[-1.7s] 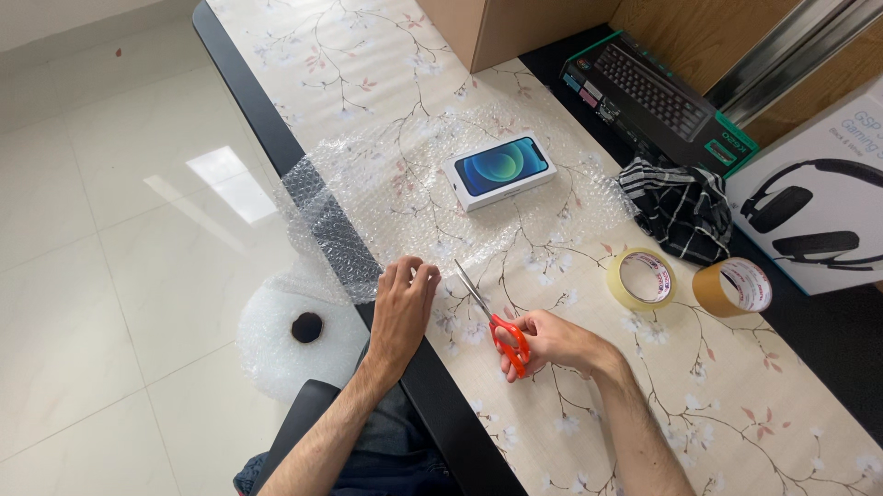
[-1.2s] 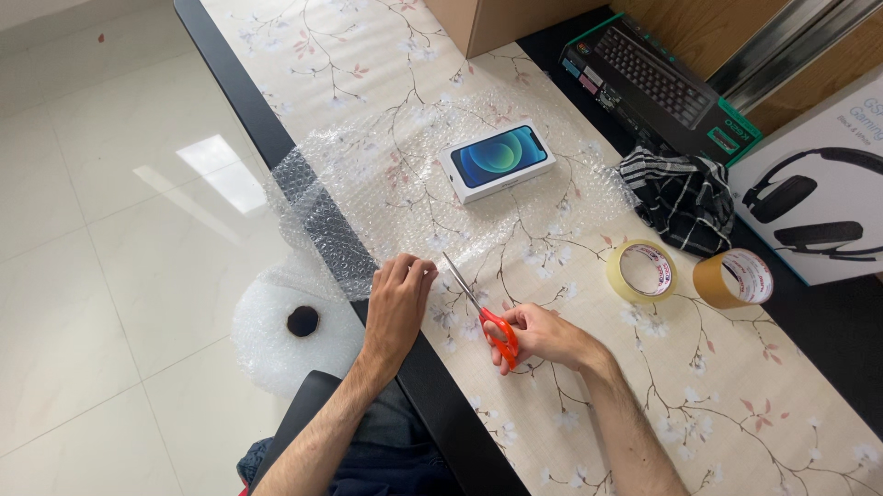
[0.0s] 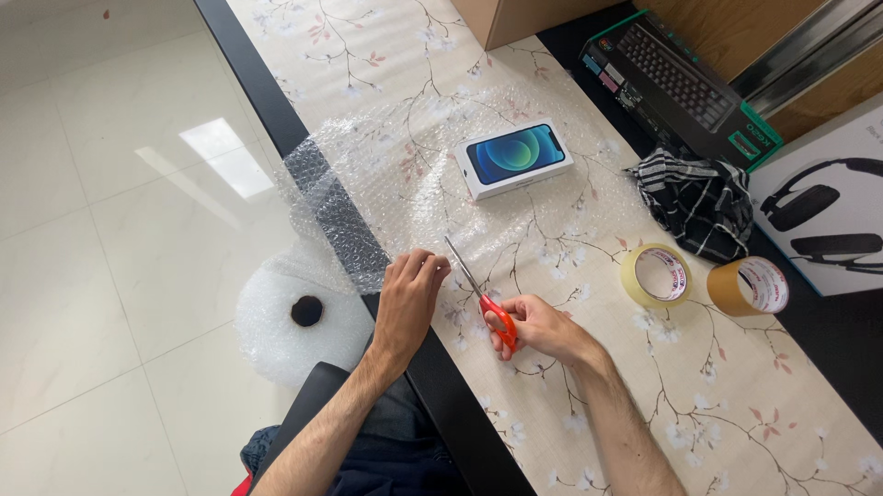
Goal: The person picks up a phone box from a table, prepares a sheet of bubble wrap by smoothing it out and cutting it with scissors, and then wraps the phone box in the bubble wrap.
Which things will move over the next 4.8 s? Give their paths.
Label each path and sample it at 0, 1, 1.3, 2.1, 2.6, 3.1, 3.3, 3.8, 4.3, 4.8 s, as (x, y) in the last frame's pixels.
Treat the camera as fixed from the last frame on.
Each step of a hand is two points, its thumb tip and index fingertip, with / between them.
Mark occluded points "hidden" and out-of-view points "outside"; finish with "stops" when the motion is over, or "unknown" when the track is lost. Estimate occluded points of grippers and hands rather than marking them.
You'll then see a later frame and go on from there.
orange-handled scissors: (487, 303) (467, 279) (466, 280) (450, 252) (440, 237) (436, 224) (436, 216) (431, 202) (423, 203) (423, 199)
left hand: (447, 269)/(447, 270) (442, 269)/(445, 269) (444, 269)/(445, 270) (444, 270)/(445, 268) (442, 269)/(443, 268) (441, 268)/(442, 267) (442, 269)/(443, 268) (443, 269)/(445, 270) (413, 214)/(419, 214) (388, 158)/(379, 147)
right hand: (478, 318)/(488, 337) (455, 284)/(463, 312) (455, 289)/(463, 312) (437, 255)/(445, 289) (427, 243)/(438, 270) (425, 230)/(435, 258) (430, 222)/(441, 251) (424, 207)/(434, 236) (414, 209)/(426, 237) (414, 204)/(423, 231)

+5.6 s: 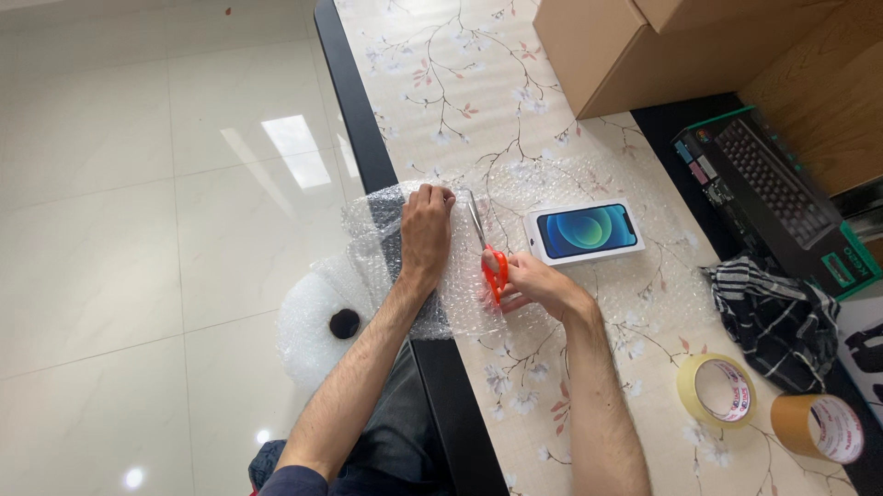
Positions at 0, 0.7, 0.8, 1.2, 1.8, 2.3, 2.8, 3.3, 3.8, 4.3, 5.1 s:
orange-handled scissors: (487, 252) (479, 229) (474, 227) (474, 229) (474, 222) (476, 218) (474, 208) (564, 321) outside outside outside
left hand: (453, 198)/(452, 202) (458, 202)/(456, 204) (457, 200)/(454, 205) (458, 201)/(455, 206) (460, 204)/(458, 206) (460, 200)/(458, 205) (456, 197)/(455, 203) (483, 218)/(491, 219) (637, 378)/(655, 333) (679, 440)/(694, 418) (615, 338)/(620, 307)
right hand: (480, 251)/(481, 287) (473, 223)/(474, 260) (471, 227)/(475, 259) (464, 232)/(474, 263) (466, 228)/(472, 256) (464, 223)/(471, 251) (464, 217)/(469, 240) (563, 353)/(563, 348) outside outside outside

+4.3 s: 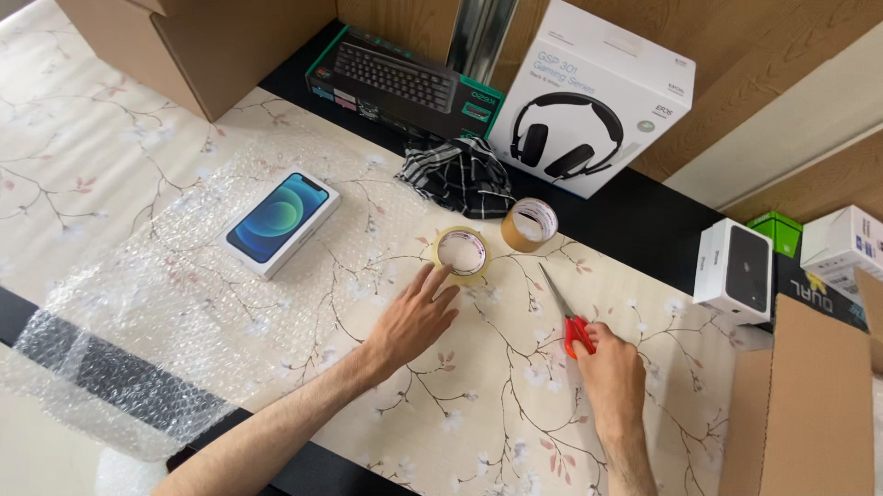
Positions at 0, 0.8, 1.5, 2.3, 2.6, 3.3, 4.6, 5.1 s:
orange-handled scissors: (571, 320) (621, 322) stops
white phone box with blue phone picture: (280, 222) (280, 222) (334, 252) (428, 329) (470, 335) stops
sheet of bubble wrap: (304, 242) (301, 248) (352, 282) (435, 383) (453, 383) (469, 377) (488, 346) (488, 346)
yellowish clear tape roll: (461, 254) (461, 254) (461, 254) (461, 254) (461, 254) (482, 233) (479, 204) (479, 204)
left hand: (457, 315)/(454, 292) (378, 279)/(363, 254) (408, 296)/(404, 303) (491, 382)/(521, 360) (449, 296)/(464, 288) (479, 295)/(498, 275) (480, 295)/(482, 272) (484, 291)/(485, 251)
right hand: (575, 346)/(586, 337) (529, 341)/(531, 332) (470, 389)/(465, 381) (517, 384)/(504, 384) (558, 379)/(550, 392) (577, 348)/(577, 338) (544, 326)/(551, 296) (537, 332)/(550, 296)

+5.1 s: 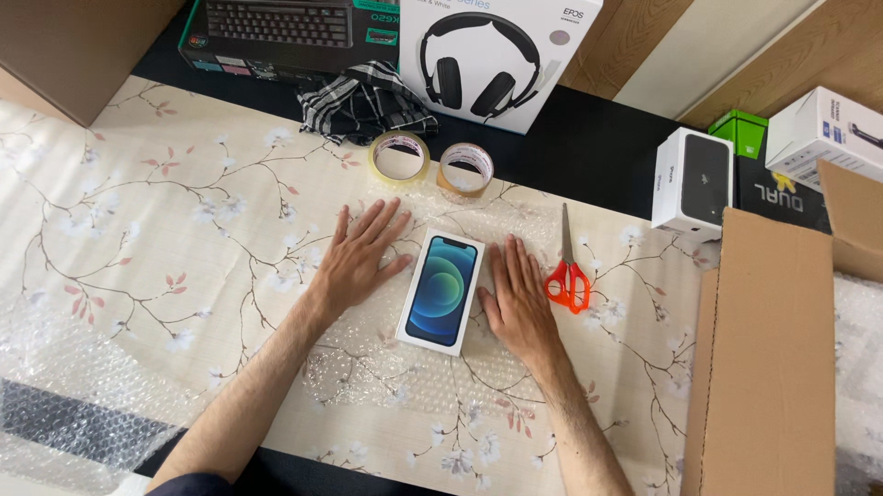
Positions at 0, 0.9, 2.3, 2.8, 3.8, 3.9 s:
white phone box with blue phone picture: (441, 291) (442, 293) (450, 305) (349, 230) (276, 221) (276, 221)
left hand: (411, 257)/(410, 212) (437, 265)/(436, 229) (448, 265)/(425, 241) (348, 197)/(339, 184) (478, 315)/(465, 269) (479, 317)/(466, 267)
right hand: (477, 289)/(487, 248) (476, 291)/(489, 251) (470, 299)/(479, 279) (461, 300)/(464, 277) (513, 294)/(526, 286) (510, 304)/(529, 291)

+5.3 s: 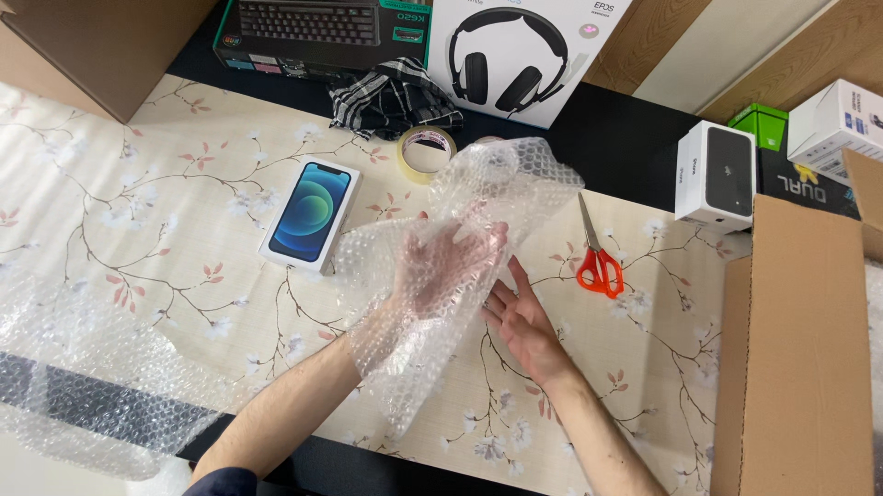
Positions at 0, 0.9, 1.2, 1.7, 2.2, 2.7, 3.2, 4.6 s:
sheet of bubble wrap: (448, 269) (478, 290) (471, 300) (465, 314) (462, 327) stops
left hand: (428, 208)/(476, 209) (427, 193)/(419, 211) (383, 174)/(432, 223) (410, 246)/(408, 239) (484, 285)/(475, 238) (467, 259)/(454, 215) (463, 254)/(449, 210) (406, 207)/(391, 165)
right hand: (501, 312)/(509, 254) (559, 277)/(596, 234) (560, 287)/(596, 232) (558, 295)/(571, 250) (511, 291)/(516, 257) (502, 302)/(506, 259) stops

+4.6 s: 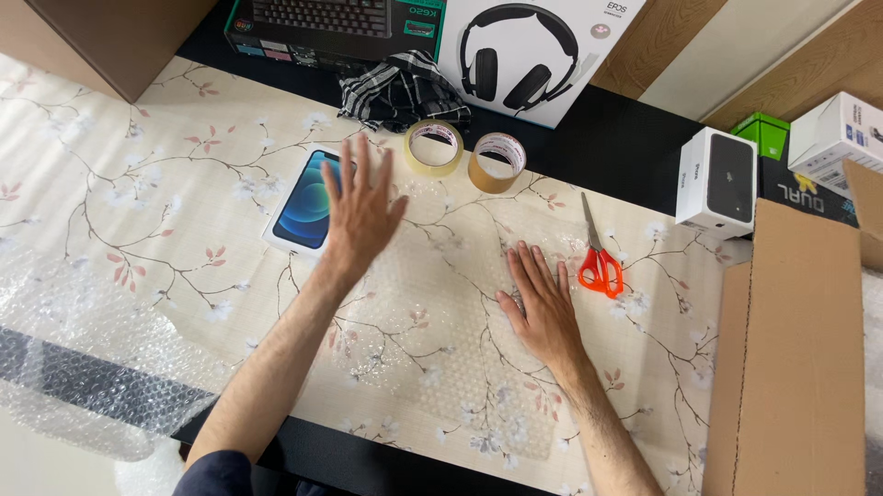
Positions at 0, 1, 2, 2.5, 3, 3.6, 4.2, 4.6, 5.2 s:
white phone box with blue phone picture: (312, 201) (356, 176) (470, 290) (476, 296) stops
left hand: (411, 196)/(397, 153) (391, 177)/(344, 171) (505, 299)/(468, 228) (514, 304)/(472, 232) (468, 282)/(464, 233) (465, 280)/(460, 237) (467, 261)/(476, 231) (455, 249)/(469, 218) (453, 244)/(458, 202)
right hand: (497, 295)/(509, 252) (498, 293)/(507, 252) (499, 291)/(506, 251) (504, 298)/(508, 253) (516, 282)/(525, 245) (495, 297)/(516, 245) (499, 296)/(518, 245) stops

